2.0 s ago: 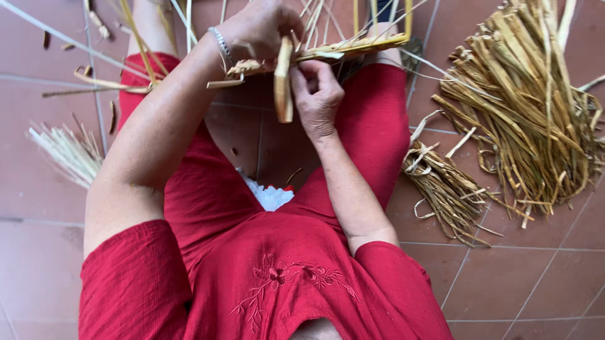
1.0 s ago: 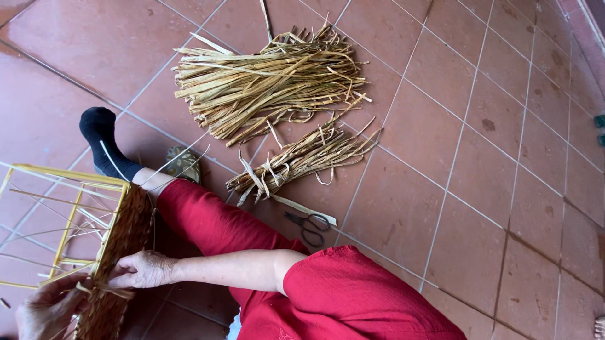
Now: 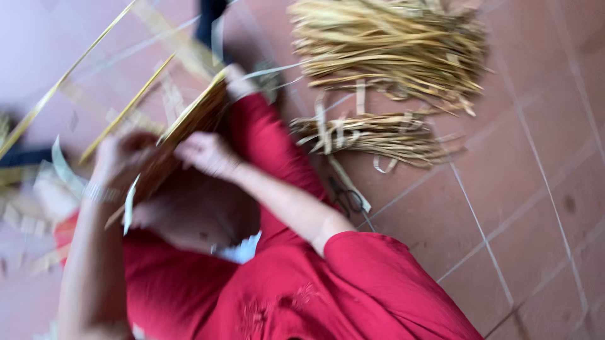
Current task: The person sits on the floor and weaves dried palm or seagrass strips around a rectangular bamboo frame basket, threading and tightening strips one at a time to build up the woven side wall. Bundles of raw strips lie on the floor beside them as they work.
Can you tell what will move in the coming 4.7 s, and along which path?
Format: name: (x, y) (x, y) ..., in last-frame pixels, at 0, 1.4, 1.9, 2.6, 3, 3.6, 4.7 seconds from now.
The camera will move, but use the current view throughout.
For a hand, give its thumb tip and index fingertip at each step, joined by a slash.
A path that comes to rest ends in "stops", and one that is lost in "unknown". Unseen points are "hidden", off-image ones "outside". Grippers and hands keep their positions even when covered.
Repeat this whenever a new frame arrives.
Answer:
rectangular woven basket with yellow frame: (156, 142) (148, 139) (125, 140) (154, 136) (155, 138) (150, 141) (149, 136)
flat dried seagrass strip: (168, 149) (230, 128) (197, 147) (197, 131) (188, 139) (181, 135) (255, 115)
left hand: (162, 147)/(155, 141) (165, 122)/(165, 110) (158, 125)/(131, 109) (171, 106)/(173, 103) (181, 119)/(176, 111) (180, 121)/(178, 105) (181, 116)/(178, 113)
right hand: (171, 146)/(171, 144) (274, 132)/(258, 125) (180, 137)/(193, 149) (192, 119)/(200, 121) (185, 120)/(195, 122) (184, 126)/(191, 122) (317, 110)/(313, 93)

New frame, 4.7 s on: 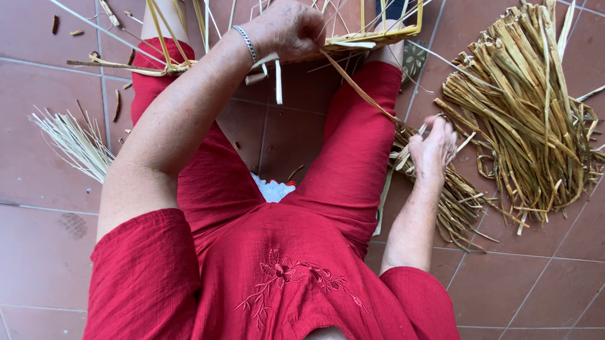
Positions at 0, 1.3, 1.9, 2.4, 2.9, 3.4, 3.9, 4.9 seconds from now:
rectangular woven basket with yellow frame: (293, 52) (292, 51) (303, 54) (272, 46) stops
flat dried seagrass strip: (364, 94) (367, 125) (339, 145) (335, 147) (329, 114) (320, 67) (331, 80) (304, 85)
left hand: (317, 48)/(317, 43) (308, 35)/(312, 34) (323, 39)/(320, 36) unknown
right hand: (419, 139)/(429, 122) (377, 163)/(370, 140) (367, 140)/(352, 139) (354, 136)/(342, 134) (350, 115)/(337, 116) (324, 86)/(319, 84) (352, 85)/(350, 80) (303, 54)/(299, 66)

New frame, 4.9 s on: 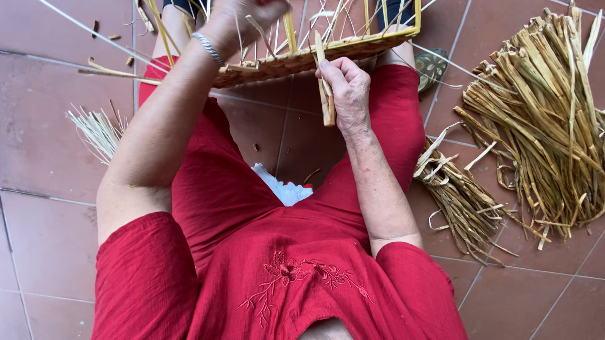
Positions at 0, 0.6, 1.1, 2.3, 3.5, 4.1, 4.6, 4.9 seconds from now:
rectangular woven basket with yellow frame: (298, 59) (293, 63) (293, 60) (299, 56) (312, 50) (295, 58) (304, 48) (299, 53)
flat dried seagrass strip: (326, 93) (307, 74) (304, 77) (313, 97) (324, 76) (409, 98) (334, 100) (319, 75)
left hand: (298, 12)/(295, 4) (310, 44)/(310, 47) unknown
right hand: (326, 63)/(322, 74) (325, 69)/(326, 68) (314, 64)/(322, 72) (321, 142)/(320, 140) (327, 84)/(331, 91) (431, 126)/(422, 106) (333, 76)/(333, 103) (339, 54)/(332, 62)

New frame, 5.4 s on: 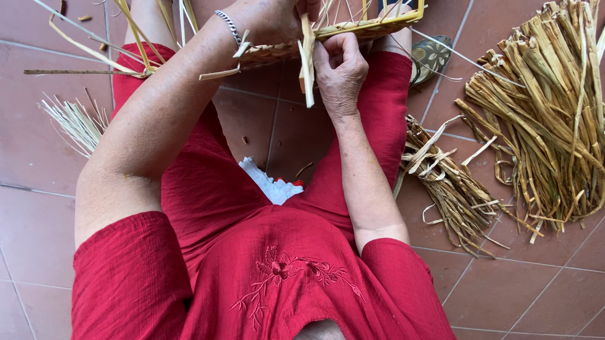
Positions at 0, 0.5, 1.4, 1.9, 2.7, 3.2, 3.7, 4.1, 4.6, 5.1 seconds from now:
flat dried seagrass strip: (307, 55) (316, 42) (318, 64) (323, 50) (353, 80) (352, 88) (328, 73) (308, 44) (311, 48) (306, 41)
left hand: (308, 36)/(308, 21) (315, 31)/(320, 19) (316, 32)/(318, 23) (313, 41)/(319, 28) (316, 45)/(331, 15) (316, 44)/outside (307, 21)/outside (317, 6)/outside (321, 36)/(316, 21) (315, 42)/(322, 25)
right hand: (316, 42)/(327, 50) (316, 43)/(328, 47) (336, 106)/(339, 99) (327, 55)/(334, 64) (367, 97)/(370, 95) (346, 112)/(342, 103) (323, 36)/(319, 67) (337, 51)/(344, 50) (327, 41)/(336, 51) (325, 51)/(335, 51)

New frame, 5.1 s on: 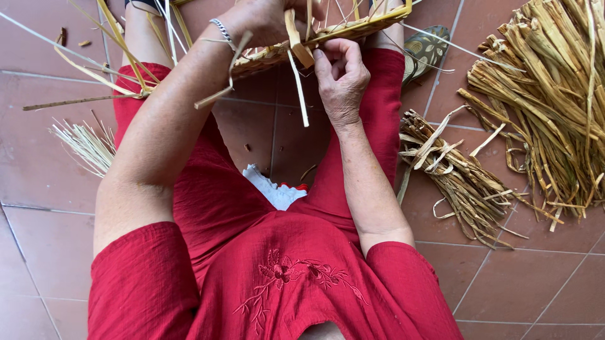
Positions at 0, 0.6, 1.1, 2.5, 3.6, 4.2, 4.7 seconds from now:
flat dried seagrass strip: (298, 42) (362, 68) (348, 62) (336, 82) (331, 40) (331, 35) (318, 70)
left hand: (307, 42)/(313, 24) (305, 33)/(314, 35) (313, 28)/(309, 26) (315, 21)/outside (328, 28)/(313, 16) (320, 22)/(320, 18) outside/(291, 1)
right hand: (318, 50)/(327, 49) (407, 93)/(410, 95) (351, 73)/(360, 55) (349, 54)/(346, 82) (321, 36)/(337, 44) (320, 40)/(332, 40) (320, 118)/(323, 112)

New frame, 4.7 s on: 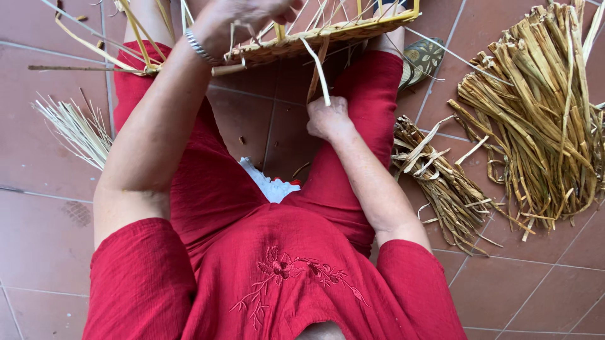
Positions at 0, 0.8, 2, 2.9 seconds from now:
rectangular woven basket with yellow frame: (284, 45) (283, 27) (281, 8) (296, 22)
flat dried seagrass strip: (317, 74) (354, 38) (425, 16) (382, 68)
left hand: outside/(298, 3) (259, 86)/(266, 80) (252, 14)/outside outside/(273, 14)
right hand: (315, 120)/(318, 115) (358, 38)/(365, 44) (465, 23)/(455, 11) (422, 53)/(413, 45)

